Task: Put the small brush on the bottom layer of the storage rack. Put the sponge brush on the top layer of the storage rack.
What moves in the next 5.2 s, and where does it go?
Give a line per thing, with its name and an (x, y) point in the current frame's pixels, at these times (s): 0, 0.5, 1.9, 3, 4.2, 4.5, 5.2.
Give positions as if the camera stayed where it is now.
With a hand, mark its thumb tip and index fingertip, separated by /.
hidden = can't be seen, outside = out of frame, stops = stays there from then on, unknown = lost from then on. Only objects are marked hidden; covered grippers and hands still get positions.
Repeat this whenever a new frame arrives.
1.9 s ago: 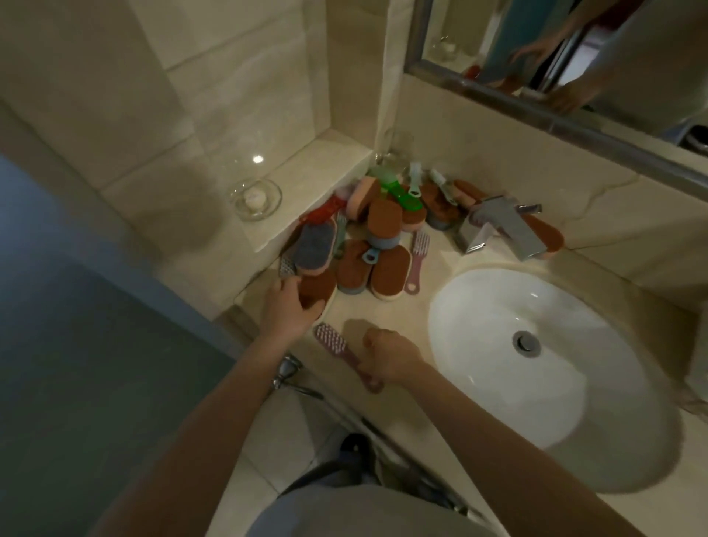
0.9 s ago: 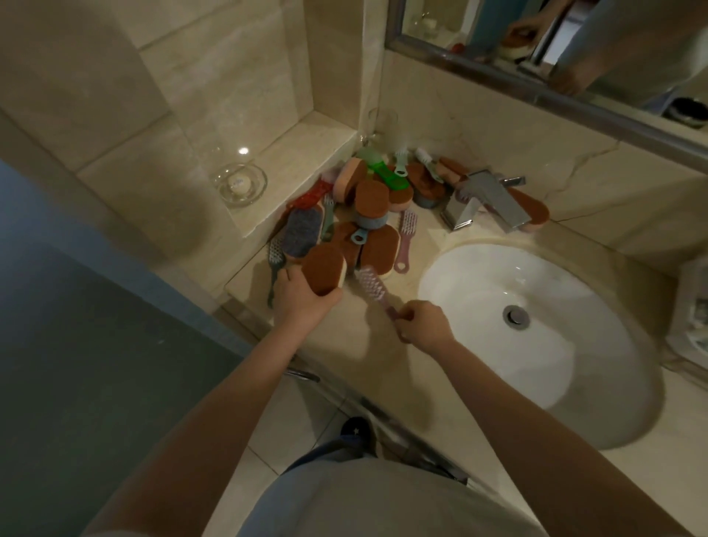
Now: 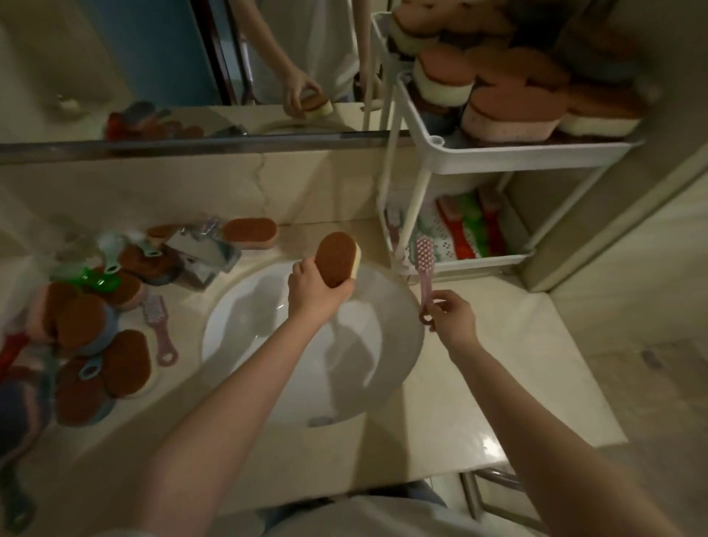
small pink brush: (426, 279) (452, 228) (442, 240) stops
yellow sponge with brown top: (337, 259) (359, 239) (394, 158) (558, 29) (554, 50) stops
pink sponge with grey pad: (17, 415) (17, 415) (17, 415) (17, 415) (17, 415) (17, 415) (10, 402)
left hand: (353, 279)/(316, 259) (380, 255)/(341, 236) (412, 177)/(380, 118) (529, 32)/(502, 76) (285, 116)/(293, 126) (119, 234)/(130, 235) (6, 404)/outside
right hand: (427, 304)/(424, 301) (463, 237)/(459, 234) (442, 138)/(430, 114) (559, 29)/(595, 9) (320, 140)/(328, 132) (184, 238)/(188, 232) (48, 345)/(79, 311)

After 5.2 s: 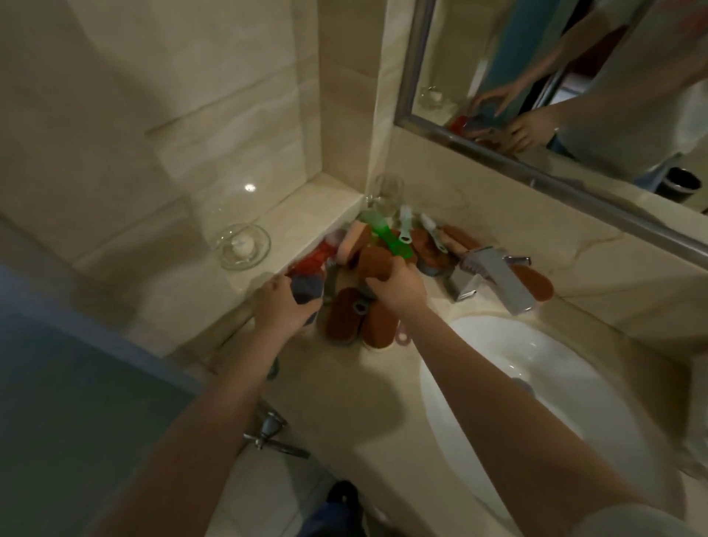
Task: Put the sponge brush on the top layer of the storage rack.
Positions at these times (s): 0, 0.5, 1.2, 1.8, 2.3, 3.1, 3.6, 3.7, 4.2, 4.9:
pink sponge with grey pad: (306, 290) (306, 293) (399, 250) outside outside outside outside outside outside outside
blue sponge with brown top: (376, 266) (376, 263) (450, 242) outside outside outside outside outside outside outside
left hand: (320, 298)/(291, 282) (320, 307)/(285, 281) (414, 257)/(388, 238) outside outside outside outside outside outside (570, 264)/(567, 251)
right hand: (366, 278)/(388, 264) (362, 273)/(393, 254) (449, 255)/(465, 237) outside outside outside outside outside outside (673, 304)/(669, 291)

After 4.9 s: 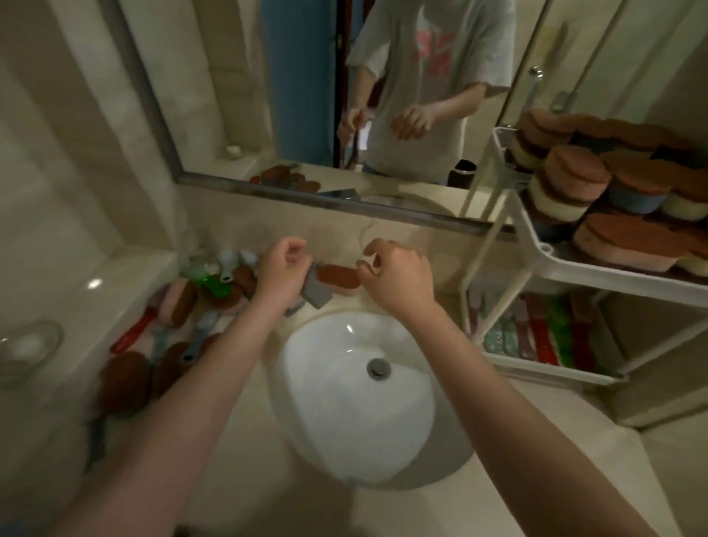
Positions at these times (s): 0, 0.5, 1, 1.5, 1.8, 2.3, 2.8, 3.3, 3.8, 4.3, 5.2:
blue sponge with brown top: (125, 382) (124, 379) (123, 376) (117, 360) (160, 312) (323, 229) (512, 177) (628, 161) (623, 194) (624, 216) (641, 214)
yellow sponge with brown top: (212, 358) (212, 358) (208, 355) (213, 344) (217, 305) (346, 232) (572, 185) outside outside outside outside
left hand: (306, 255)/(307, 246) (137, 369)/(127, 363) (147, 392)/(98, 384) (138, 374)/(87, 373) (161, 326)/(145, 317) (315, 251)/(309, 220) (519, 175)/(520, 166) (664, 167)/(644, 135) (655, 211)/(660, 162) (659, 226)/(668, 185) (581, 188)/(578, 174)
right hand: (360, 259)/(364, 251) (213, 370)/(227, 344) (196, 380)/(222, 343) (197, 355)/(231, 331) (211, 318)/(231, 295) (346, 266)/(350, 230) (585, 175)/(591, 182) outside outside outside (634, 228)/(627, 209)

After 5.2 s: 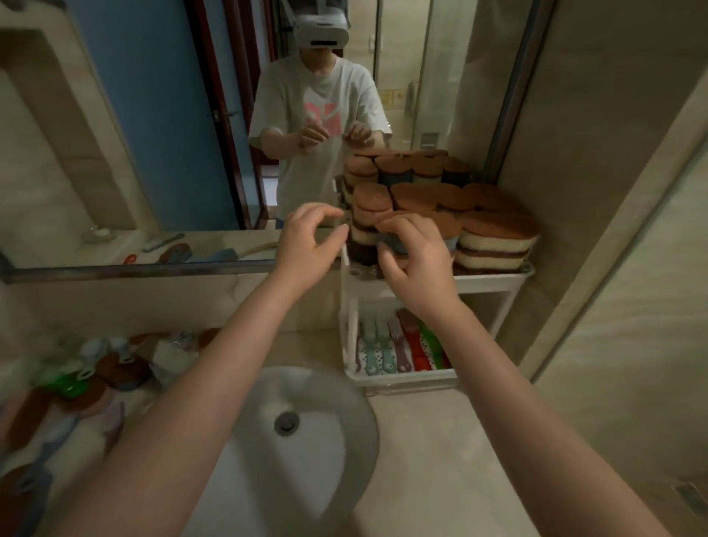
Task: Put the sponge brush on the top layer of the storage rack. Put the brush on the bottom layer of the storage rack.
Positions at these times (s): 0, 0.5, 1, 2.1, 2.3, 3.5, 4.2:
translucent green brush: (66, 384) (66, 384) (66, 384) (62, 370) (67, 357) (324, 355) (423, 351)
small blue brush: (53, 440) (53, 440) (53, 440) (46, 453) (44, 447) (260, 362) (364, 371)
left hand: (344, 221)/(344, 210) (75, 340)/(81, 333) outside (53, 455)/(44, 453) (54, 442)/(44, 449) (267, 371)/(261, 378) (366, 384)/(363, 385)
right hand: (384, 245)/(381, 231) (146, 349)/(150, 341) (56, 407)/(71, 410) (82, 378)/(84, 388) (93, 373)/(85, 383) (349, 398)/(347, 405) (444, 397)/(441, 404)

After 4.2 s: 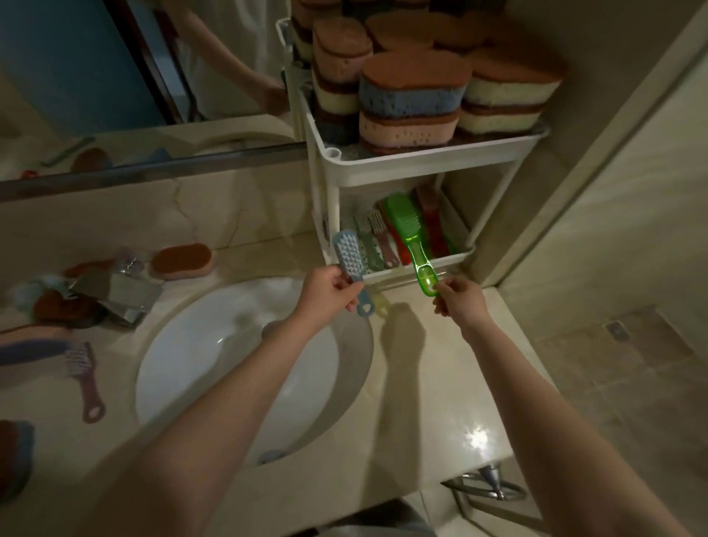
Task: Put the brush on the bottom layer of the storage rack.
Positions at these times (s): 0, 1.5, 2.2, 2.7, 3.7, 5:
translucent green brush: (413, 242) (416, 222) stops
small blue brush: (355, 272) (382, 252) (352, 240) (340, 251) stops
small pink brush: (86, 382) (86, 382) (86, 382) (86, 382) (78, 379) (82, 348)
left hand: (358, 286)/(355, 288) (373, 265)/(372, 269) (327, 246)/(329, 237) (207, 317)/(211, 314) outside outside
right hand: (438, 287)/(437, 293) (393, 277)/(396, 284) (351, 257)/(355, 261) (287, 309)/(293, 315) (79, 402)/(96, 399) (96, 366)/(116, 373)

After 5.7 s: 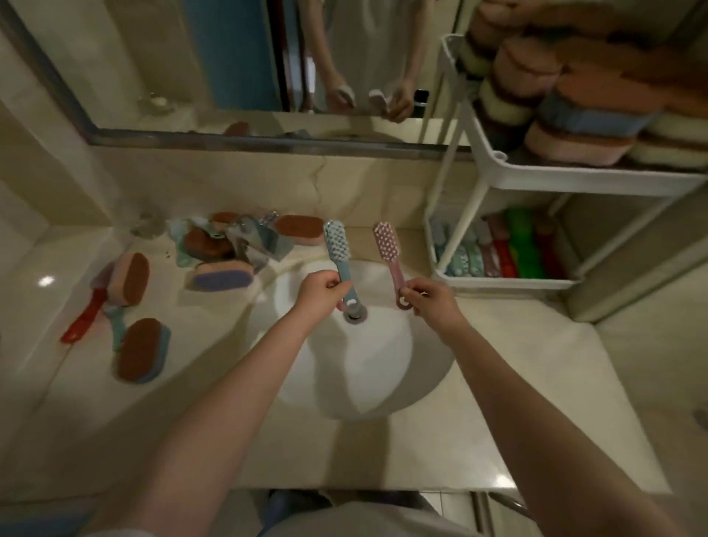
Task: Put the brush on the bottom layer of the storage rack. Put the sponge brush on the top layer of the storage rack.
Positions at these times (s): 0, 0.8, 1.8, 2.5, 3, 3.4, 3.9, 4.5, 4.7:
small blue brush: (343, 264) (416, 244) (479, 255) (481, 245) (478, 246) (478, 246) hidden hidden hidden
small pink brush: (394, 264) (472, 239) hidden (461, 248) (461, 248) (461, 248) hidden hidden hidden
blue sponge with brown top: (144, 350) (144, 350) (144, 350) (144, 350) (144, 350) (144, 350) (153, 341) (160, 339) (160, 339)
pink sponge with purple pad: (222, 276) (222, 276) (222, 276) (222, 276) (222, 276) (222, 276) (232, 276) (237, 291) (242, 296)
left hand: (346, 284)/(345, 293) (417, 263)/(418, 268) (480, 276)/(476, 280) (456, 241)/(444, 236) (458, 256)/(445, 241) (346, 278)/(347, 278) (157, 318)/(135, 312) (163, 347)/(118, 336) (162, 347)/(122, 340)
right hand: (404, 292)/(399, 296) (476, 251)/(476, 255) (497, 286)/(492, 280) (489, 260)/(498, 263) (492, 265)/(492, 263) (406, 277)/(413, 291) (231, 281)/(235, 264) (216, 298)/(219, 280) (222, 306)/(218, 285)

